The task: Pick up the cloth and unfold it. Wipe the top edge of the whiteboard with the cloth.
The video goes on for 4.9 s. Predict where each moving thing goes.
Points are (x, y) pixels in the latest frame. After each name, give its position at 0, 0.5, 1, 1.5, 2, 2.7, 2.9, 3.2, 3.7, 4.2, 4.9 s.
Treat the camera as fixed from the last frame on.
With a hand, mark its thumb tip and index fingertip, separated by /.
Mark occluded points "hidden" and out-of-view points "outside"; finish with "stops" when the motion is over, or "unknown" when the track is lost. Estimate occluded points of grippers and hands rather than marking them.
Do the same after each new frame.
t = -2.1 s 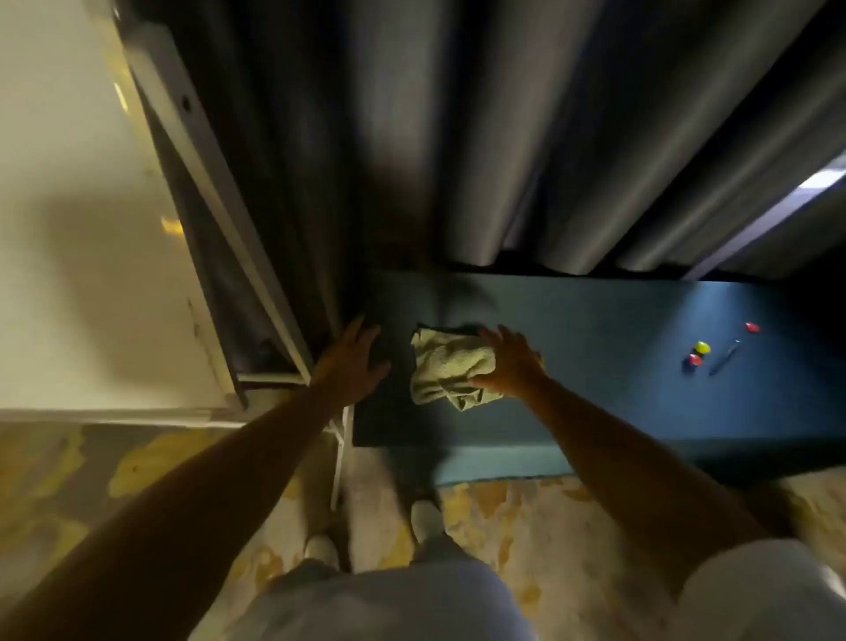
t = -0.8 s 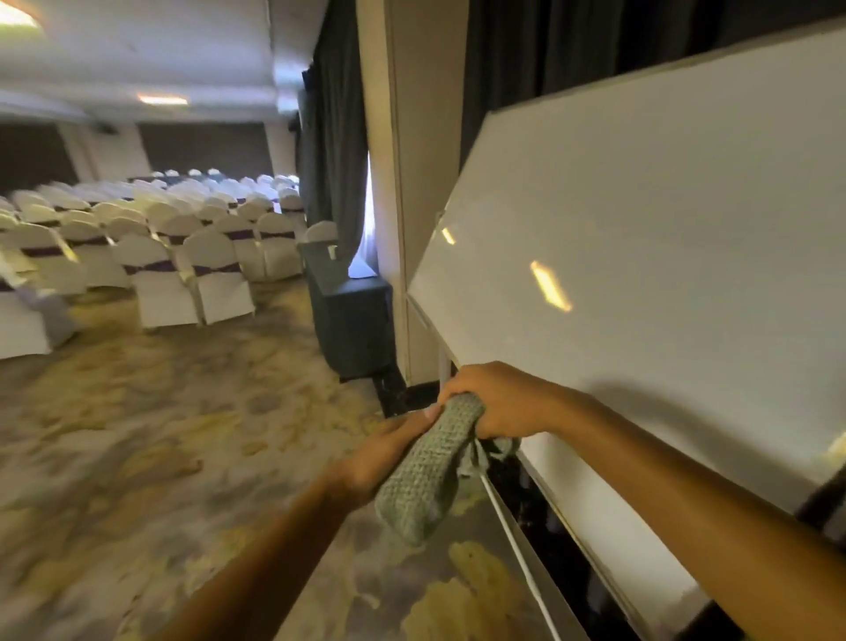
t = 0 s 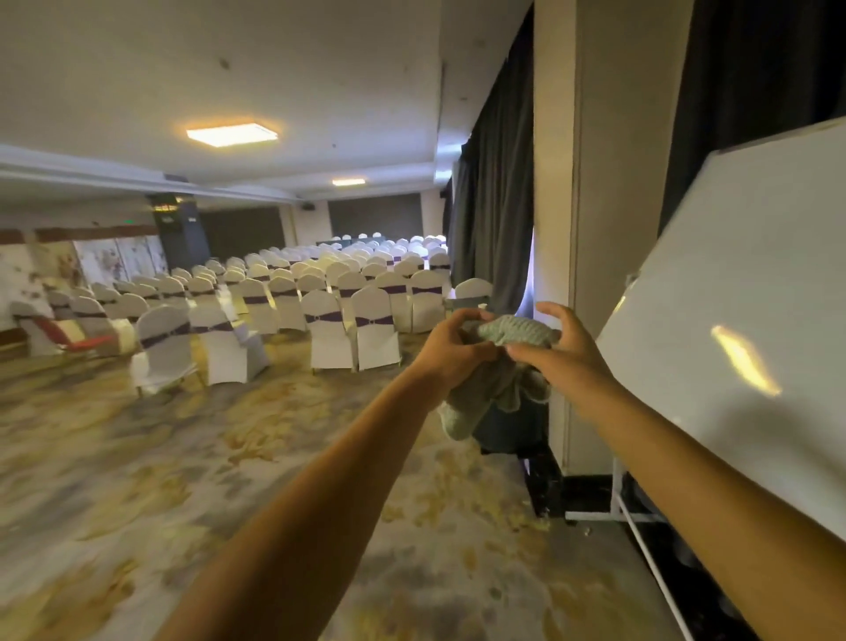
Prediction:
green cleaning cloth: (500, 370) (561, 303) (580, 273) (628, 253) (645, 243) (657, 223) (664, 218) (684, 210) (693, 201) (690, 204) (668, 239)
left hand: (498, 349)/(494, 325) (557, 287)/(552, 285) (581, 255)/(581, 257) (624, 229)/(628, 225) (647, 213)/(653, 199) (662, 199)/(666, 194) (668, 193)/(669, 189) (670, 205)/(673, 204) (652, 246)/(658, 246) (652, 253)/(657, 249) (663, 285)/(670, 267)
right hand: (504, 338)/(531, 306) (559, 267)/(580, 248) (586, 252)/(602, 235) (630, 224)/(651, 209) (647, 217)/(669, 219) (646, 201)/(680, 191) (654, 195)/(689, 178) (674, 192)/(698, 162) (685, 185)/(696, 156) (680, 188)/(696, 169) (654, 228)/(650, 228)

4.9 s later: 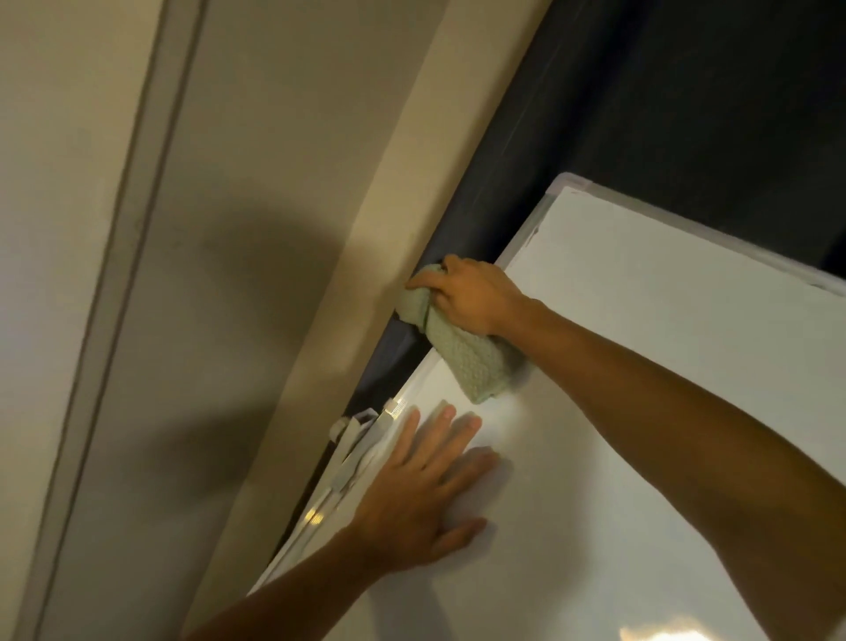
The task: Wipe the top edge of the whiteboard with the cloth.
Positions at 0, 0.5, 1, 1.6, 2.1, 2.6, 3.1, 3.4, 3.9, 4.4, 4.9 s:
green cleaning cloth: (463, 338) (456, 407) (482, 394) (505, 354) (509, 355) (561, 285) (624, 198) (615, 158) (617, 128) (711, 111) (795, 150)
left hand: (483, 514)/(487, 445) (508, 565)/(517, 486) (518, 574)/(527, 494) (527, 539)/(540, 468) (541, 518)/(554, 451) (544, 500)/(561, 437) (603, 448)/(618, 385) (593, 443)/(606, 387) (617, 424)/(647, 361) (643, 426)/(675, 357) outside
right hand: (433, 290)/(411, 278) (392, 408)/(390, 385) (432, 395)/(424, 359) (474, 344)/(442, 315) (472, 348)/(447, 322) (518, 279)/(498, 244) (577, 197)/(550, 148) (576, 133)/(550, 88) (565, 99)/(580, 35) (679, 74)/(681, 22) (764, 103)/(775, 45)

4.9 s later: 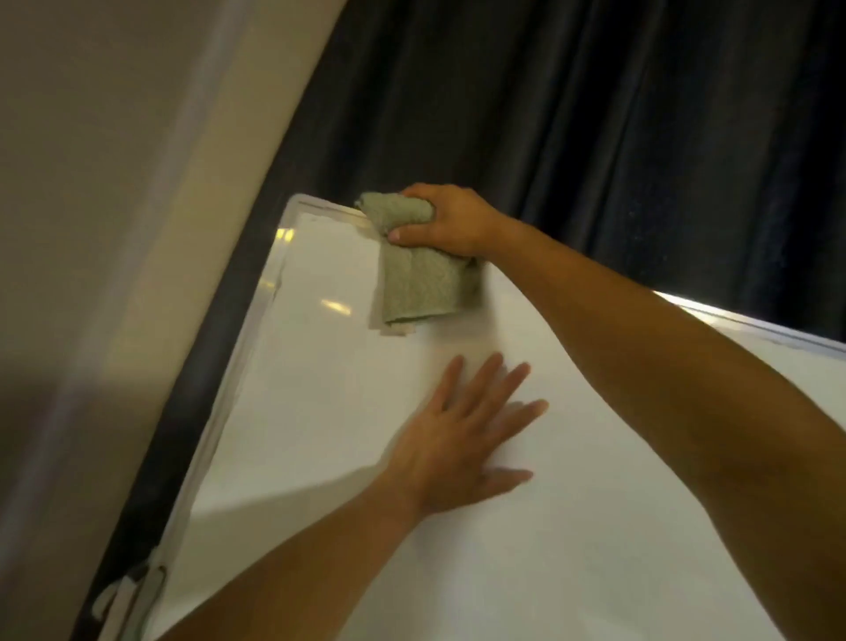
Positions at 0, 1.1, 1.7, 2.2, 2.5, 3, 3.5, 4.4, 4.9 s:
green cleaning cloth: (423, 264) (700, 354) (817, 384) outside outside outside outside outside outside
left hand: (517, 464)/(525, 393) (561, 463)/(550, 392) outside outside outside outside outside outside outside
right hand: (391, 240)/(396, 204) (674, 324)/(668, 288) (809, 359)/(784, 312) outside outside outside outside outside outside

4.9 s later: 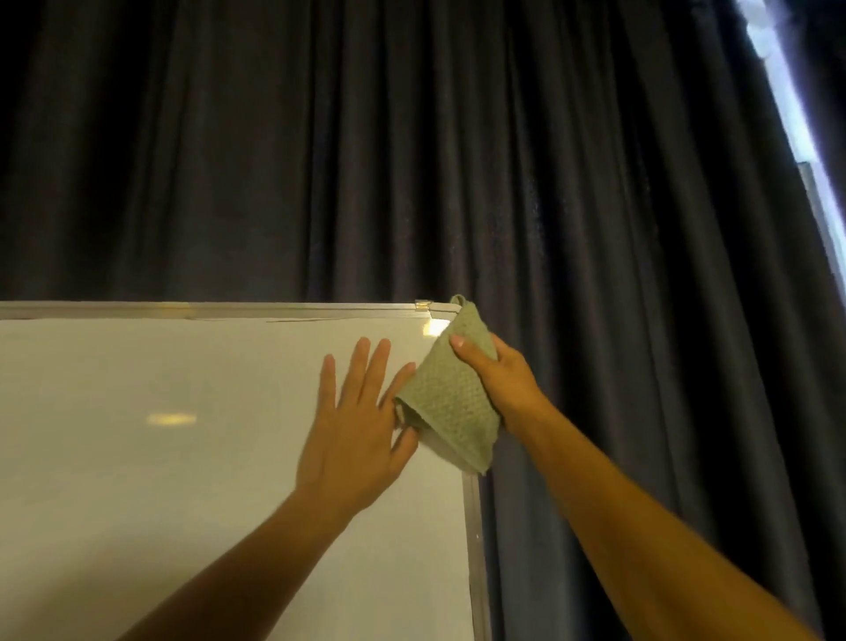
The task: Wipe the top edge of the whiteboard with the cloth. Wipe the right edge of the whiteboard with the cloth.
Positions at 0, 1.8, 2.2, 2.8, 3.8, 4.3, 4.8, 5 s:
green cleaning cloth: (452, 390) outside outside outside outside outside outside outside
left hand: (423, 417)/(403, 361) outside/(432, 588) unknown
right hand: (453, 340)/(456, 335) outside outside outside outside outside outside outside

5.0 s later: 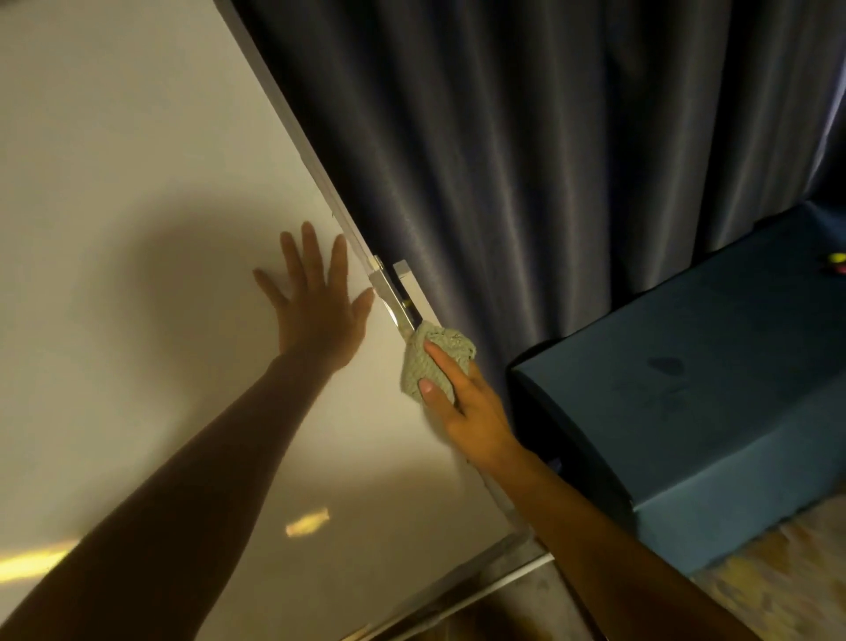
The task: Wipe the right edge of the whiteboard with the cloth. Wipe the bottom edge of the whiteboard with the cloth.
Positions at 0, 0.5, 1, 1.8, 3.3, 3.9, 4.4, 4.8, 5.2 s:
green cleaning cloth: (435, 362) (476, 442) (505, 499) (512, 533) outside outside outside outside outside
left hand: (370, 282)/(329, 230) (375, 297)/(334, 241) (374, 294)/(329, 238) (411, 517)/(444, 455) outside/(232, 579) outside/(217, 602) outside outside outside
right hand: (425, 385)/(431, 344) (467, 456)/(474, 420) (496, 493)/(498, 466) (498, 525)/(542, 521) outside outside outside outside outside

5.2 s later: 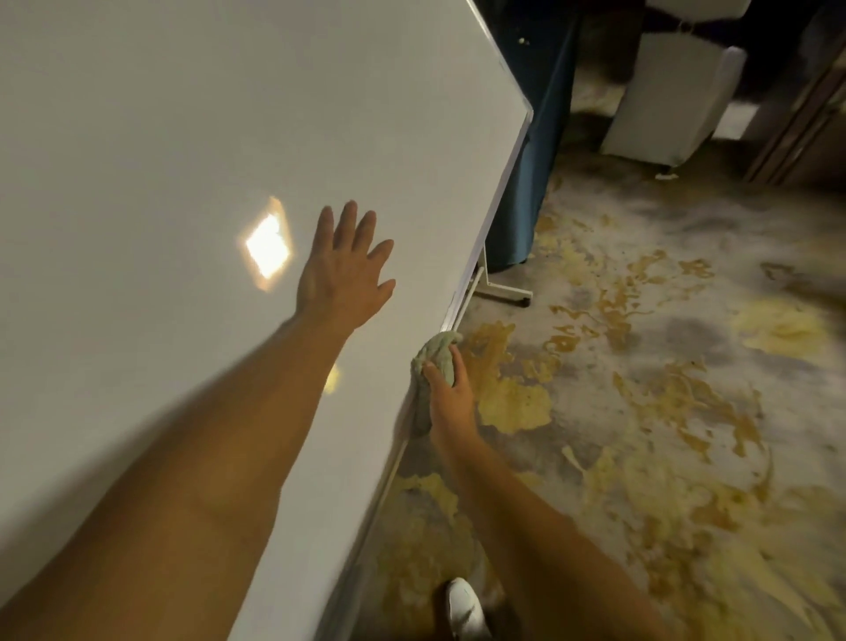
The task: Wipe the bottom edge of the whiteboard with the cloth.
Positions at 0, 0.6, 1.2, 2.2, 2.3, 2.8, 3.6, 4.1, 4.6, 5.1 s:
green cleaning cloth: (434, 370) (462, 402) (410, 458) outside outside outside outside outside outside outside
left hand: (401, 276)/(391, 224) (324, 384)/(306, 316) (279, 398)/(258, 321) (218, 532)/(209, 450) (220, 560)/(208, 473) outside/(182, 572) outside/(182, 571) outside/(168, 602) outside/(172, 611) outside/(166, 616)
right hand: (428, 365)/(448, 347) (458, 391)/(480, 369) (405, 453)/(426, 423) outside/(352, 620) outside/(342, 635) outside outside outside outside outside

